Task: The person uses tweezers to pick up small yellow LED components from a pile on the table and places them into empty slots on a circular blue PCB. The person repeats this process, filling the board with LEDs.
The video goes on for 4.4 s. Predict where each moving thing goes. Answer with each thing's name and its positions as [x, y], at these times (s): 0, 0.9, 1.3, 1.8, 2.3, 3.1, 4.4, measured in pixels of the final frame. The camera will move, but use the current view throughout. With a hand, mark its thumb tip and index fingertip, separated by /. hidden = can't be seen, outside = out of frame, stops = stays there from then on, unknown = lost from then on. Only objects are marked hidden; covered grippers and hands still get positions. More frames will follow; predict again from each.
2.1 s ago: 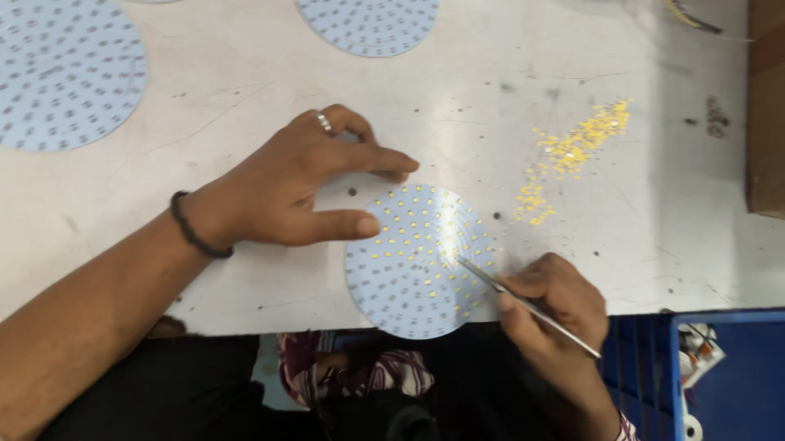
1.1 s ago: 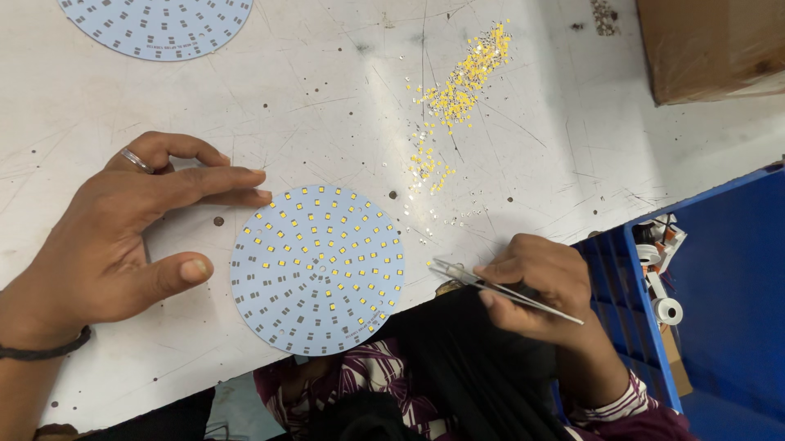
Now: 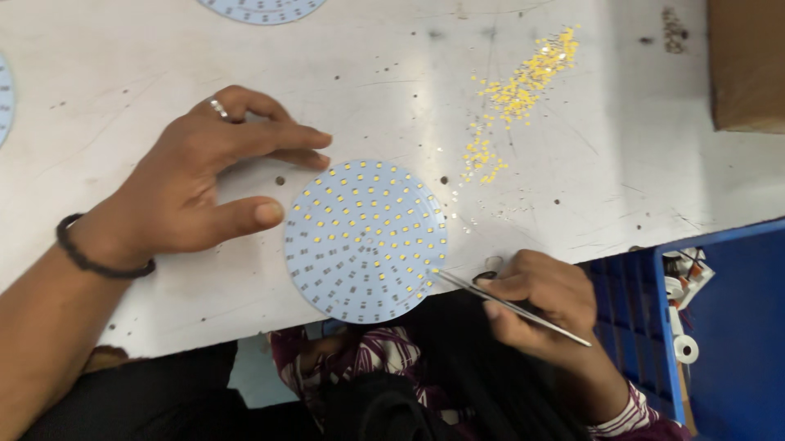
metal tweezers: [513, 307] [467, 321] [573, 228] [554, 232] [555, 231] [460, 294] [557, 223]
left hand: [287, 218]/[319, 141] [285, 222]/[313, 157] [278, 212]/[309, 136] [284, 221]/[318, 141] [286, 217]/[322, 139] [290, 221]/[323, 150] [274, 217]/[306, 146]
right hand: [483, 297]/[492, 288] [438, 305]/[454, 297] [550, 212]/[550, 205] [528, 221]/[538, 211] [533, 220]/[537, 209] [430, 284]/[446, 273] [532, 211]/[539, 203]

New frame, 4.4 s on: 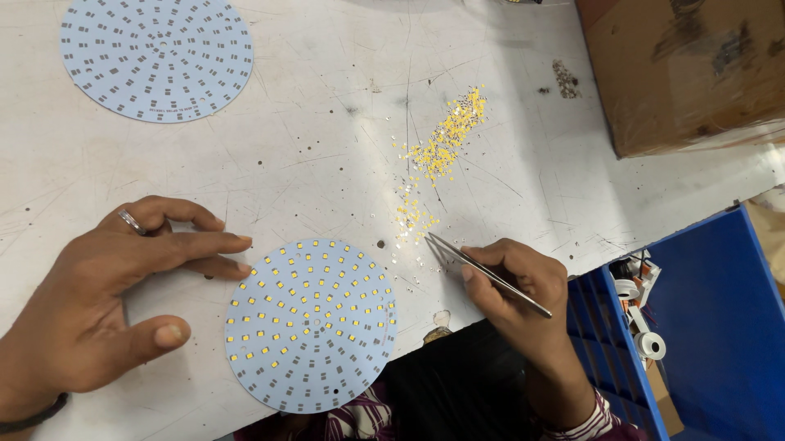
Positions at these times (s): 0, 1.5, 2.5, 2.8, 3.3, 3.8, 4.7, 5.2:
metal tweezers: [489, 274] [508, 255] [489, 267] [497, 302] [452, 350] [512, 251] [502, 301] [460, 337]
tiny yellow LED chip: hidden hidden [418, 244] [411, 280] [370, 332] stops
left hand: [197, 329]/[232, 243] [223, 328]/[255, 233] [221, 329]/[252, 234] [221, 329]/[256, 240] [224, 333]/[259, 244] [216, 326]/[251, 231] [220, 322]/[254, 236] [224, 326]/[257, 241]
right hand: [465, 266]/[471, 257] [479, 253]/[478, 248] [463, 270]/[468, 256] [463, 295]/[473, 289] [422, 349]/[430, 335] [490, 247]/[488, 241] [471, 292]/[479, 287] [432, 338]/[438, 324]

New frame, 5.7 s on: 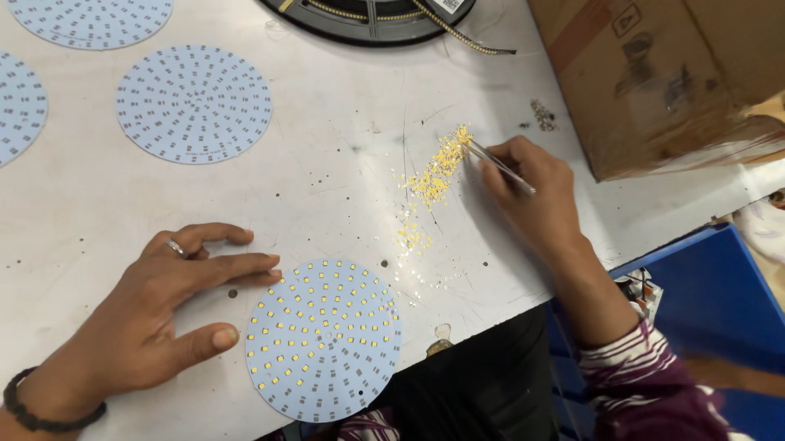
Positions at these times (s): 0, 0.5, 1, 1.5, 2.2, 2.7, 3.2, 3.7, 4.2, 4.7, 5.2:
metal tweezers: [500, 165] [491, 300] [467, 299] [464, 296] [509, 256] [495, 321] [475, 339] [431, 342] [440, 336] [485, 339] [486, 333]
tiny yellow LED chip: hidden hidden hidden hidden hidden [421, 324] [404, 331] hidden hidden hidden hidden
left hand: [242, 334]/[268, 255] [244, 337]/[271, 259] [247, 334]/[272, 260] [245, 332]/[273, 258] [254, 331]/[281, 256] [255, 317]/[280, 256] [256, 326]/[280, 261] [258, 331]/[281, 265] [255, 330]/[278, 266] [248, 329]/[273, 258] [251, 329]/[273, 260]
right hand: [482, 163]/[492, 158] [467, 303]/[472, 293] [445, 302]/[448, 287] [444, 305]/[444, 286] [534, 254]/[531, 272] [474, 327]/[478, 322] [453, 345]/[456, 332] [403, 339]/[412, 323] [414, 335]/[423, 321] [461, 333]/[470, 320] [461, 333]/[469, 317]

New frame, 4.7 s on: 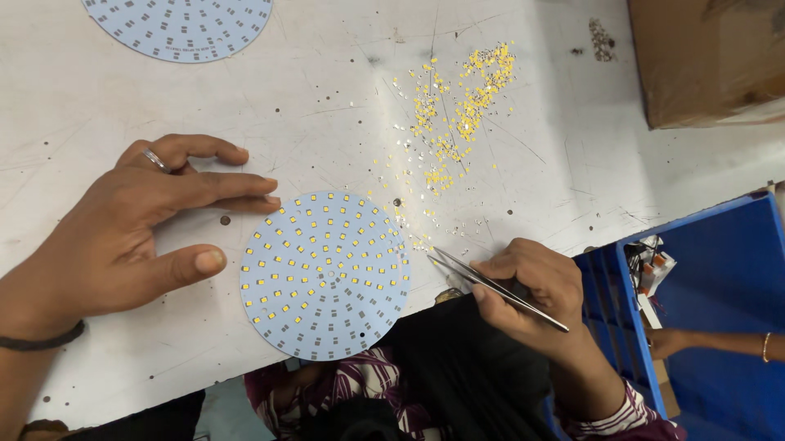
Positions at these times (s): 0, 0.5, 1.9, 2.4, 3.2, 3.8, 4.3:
metal tweezers: [499, 290] [501, 284] [475, 253] [465, 264] [524, 280] [524, 286] [535, 282]
right hand: [474, 282]/[486, 269] [474, 282]/[484, 266] [449, 251]/[455, 244] [437, 263]/[446, 245] [500, 275]/[507, 262] [499, 283]/[507, 271] [504, 273]/[514, 270]

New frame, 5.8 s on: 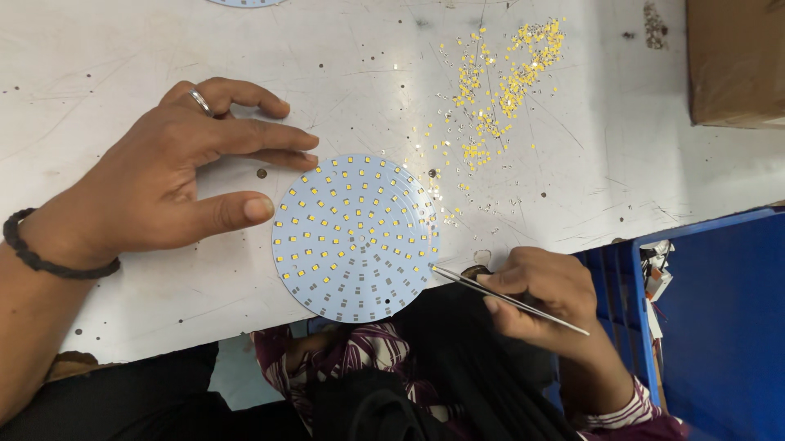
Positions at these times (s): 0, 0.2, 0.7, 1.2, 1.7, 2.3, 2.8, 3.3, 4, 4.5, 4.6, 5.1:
metal tweezers: [512, 301] [511, 299] [531, 257] [532, 256] [501, 296] [464, 327] [526, 260] [518, 260] [436, 321] [450, 310] [449, 310] [524, 254]
tiny yellow LED chip: hidden hidden hidden [463, 213] [424, 257] [402, 274] [401, 267] [401, 267] hidden hidden hidden hidden
tiny yellow LED chip: hidden hidden hidden hidden hidden hidden hidden [455, 213] [368, 266] [379, 261] [378, 262] hidden
left hand: [280, 219]/[307, 149] [279, 220]/[307, 151] [274, 221]/[304, 143] [275, 220]/[303, 146] [280, 218]/[306, 149] [281, 221]/[306, 153] [260, 214]/[296, 145] [255, 212]/[293, 142] [259, 226]/[299, 157] [262, 225]/[300, 158] [261, 224]/[297, 160] [256, 219]/[295, 149]
right hand: [481, 294]/[490, 285] [480, 294]/[490, 282] [504, 251]/[514, 239] [504, 249]/[515, 236] [475, 288]/[485, 277] [437, 309]/[454, 307] [500, 249]/[513, 239] [494, 250]/[506, 239] [410, 301]/[425, 294] [420, 297]/[434, 286] [419, 299]/[433, 288] [497, 242]/[506, 235]

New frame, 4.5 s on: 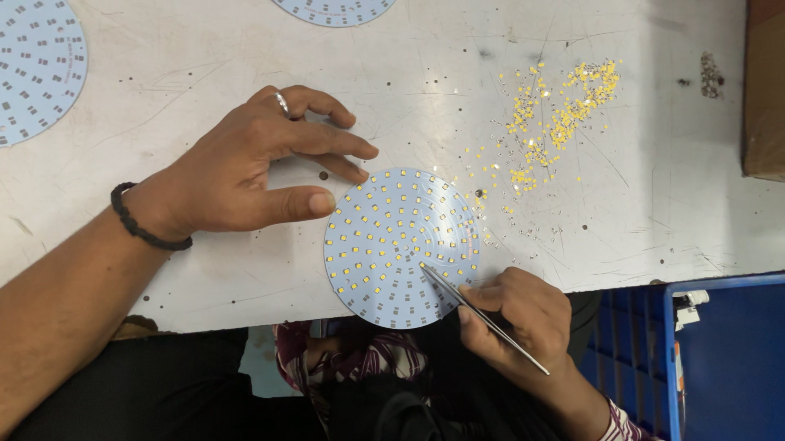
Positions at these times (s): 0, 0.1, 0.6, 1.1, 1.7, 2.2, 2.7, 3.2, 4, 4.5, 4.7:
metal tweezers: [486, 320] [485, 320] [563, 276] [552, 275] [553, 275] [506, 310] [567, 287] [568, 257] [535, 314] stops
tiny yellow LED chip: hidden hidden hidden hidden [487, 228] [434, 263] hidden hidden hidden hidden hidden
tiny yellow LED chip: hidden hidden hidden hidden hidden hidden hidden [507, 207] [464, 267] [461, 272] [460, 272]
left hand: [335, 214]/[369, 160] [334, 213]/[367, 161] [329, 208]/[365, 150] [330, 205]/[366, 144] [333, 205]/[367, 143] [339, 208]/[372, 152] [332, 202]/[367, 143] [331, 204]/[365, 142] [332, 205]/[362, 150] [339, 210]/[370, 155] [339, 211]/[370, 156]
right hand: [458, 304]/[473, 295] [456, 306]/[471, 297] [537, 262]/[546, 255] [524, 267]/[539, 257] [524, 266]/[539, 256] [478, 300]/[490, 286] [528, 268]/[533, 258] [543, 247]/[553, 236] [506, 295]/[517, 288] [509, 301]/[520, 291] [505, 303]/[513, 291]

